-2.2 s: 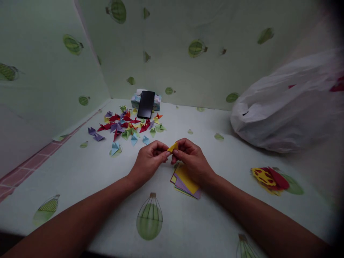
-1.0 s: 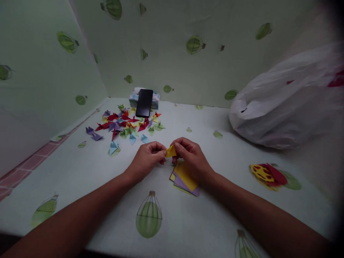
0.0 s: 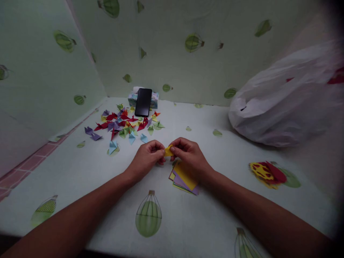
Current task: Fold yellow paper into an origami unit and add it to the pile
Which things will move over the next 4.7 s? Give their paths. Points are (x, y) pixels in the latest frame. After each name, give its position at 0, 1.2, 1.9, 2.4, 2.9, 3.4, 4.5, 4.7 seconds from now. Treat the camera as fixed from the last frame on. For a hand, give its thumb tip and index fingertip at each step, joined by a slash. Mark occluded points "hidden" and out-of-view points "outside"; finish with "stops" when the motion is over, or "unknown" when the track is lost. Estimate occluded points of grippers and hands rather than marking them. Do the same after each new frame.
small folded yellow paper: (168, 151) (169, 153) (170, 152) (171, 158) (165, 148) (166, 151) (167, 150) (166, 148)

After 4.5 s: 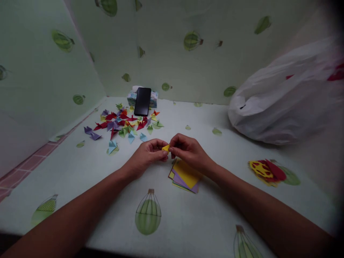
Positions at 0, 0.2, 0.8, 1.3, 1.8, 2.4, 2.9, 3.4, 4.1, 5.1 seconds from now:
left hand: (170, 153)/(169, 147) (168, 150)/(168, 146) (171, 150)/(167, 152) (170, 148)/(165, 148) (169, 146)/(168, 149) (167, 149)/(165, 151) (165, 146)/(162, 150) stops

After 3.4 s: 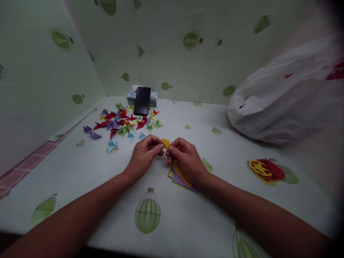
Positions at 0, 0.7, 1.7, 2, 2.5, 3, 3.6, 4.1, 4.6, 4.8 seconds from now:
left hand: (166, 145)/(162, 145) (166, 147)/(163, 148) (166, 146)/(161, 147) (166, 145)/(162, 146) (166, 146)/(163, 145) (166, 146)/(163, 142) (167, 147)/(163, 144) (172, 149)/(167, 150) (170, 149)/(164, 155) (170, 149)/(163, 154)
right hand: (167, 147)/(171, 150) (167, 147)/(170, 151) (167, 146)/(171, 150) (167, 147)/(171, 150) (168, 148)/(169, 145) (168, 150)/(167, 149) (168, 148)/(169, 150) (170, 147)/(172, 149) (169, 147)/(172, 147) (170, 142)/(171, 143)

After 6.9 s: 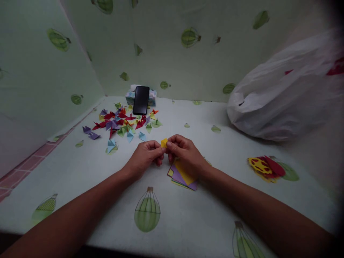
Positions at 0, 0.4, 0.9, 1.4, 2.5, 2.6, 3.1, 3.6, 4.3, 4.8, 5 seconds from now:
left hand: (169, 149)/(161, 155) (169, 149)/(162, 155) (165, 142)/(164, 149) (165, 143)/(163, 149) (165, 143)/(162, 150) (165, 143)/(162, 150) (167, 145)/(165, 151) (165, 143)/(161, 149) stops
right hand: (165, 143)/(168, 147) (165, 144)/(169, 150) (166, 145)/(170, 152) (166, 143)/(170, 152) (165, 144)/(169, 151) (165, 144)/(169, 150) (164, 146)/(170, 153) (161, 152)/(167, 158) (163, 149)/(169, 156) (165, 145)/(169, 152) (165, 146)/(170, 152)

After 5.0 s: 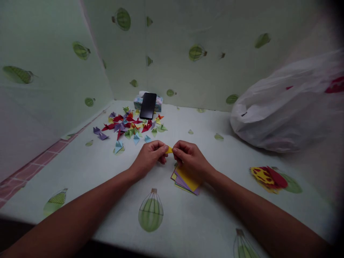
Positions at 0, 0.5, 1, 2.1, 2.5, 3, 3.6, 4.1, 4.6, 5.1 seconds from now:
right hand: (171, 149)/(175, 156) (171, 148)/(174, 152) (171, 149)/(173, 155) (171, 151)/(172, 149) (171, 153)/(172, 150) (173, 151)/(172, 151) (173, 151)/(173, 149) (173, 151)/(174, 150) (173, 150)/(174, 152) (172, 151)/(174, 153)

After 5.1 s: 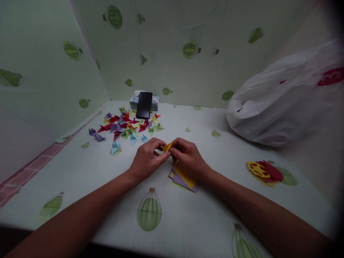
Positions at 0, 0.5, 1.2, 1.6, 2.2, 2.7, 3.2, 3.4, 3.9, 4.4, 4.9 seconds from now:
small folded yellow paper: (167, 148) (167, 145) (168, 149) (168, 149) (168, 151) (169, 151) (168, 152) (168, 152) (168, 153) (167, 161) (168, 156)
left hand: (168, 151)/(168, 149) (167, 146)/(165, 149) (170, 148)/(167, 149) (170, 148)/(169, 149) (171, 150)/(171, 151) (171, 151)/(171, 152) (171, 151)/(170, 152) (171, 151)/(171, 153) (172, 153)/(170, 155) (170, 157)/(167, 159) (172, 154)/(166, 158)

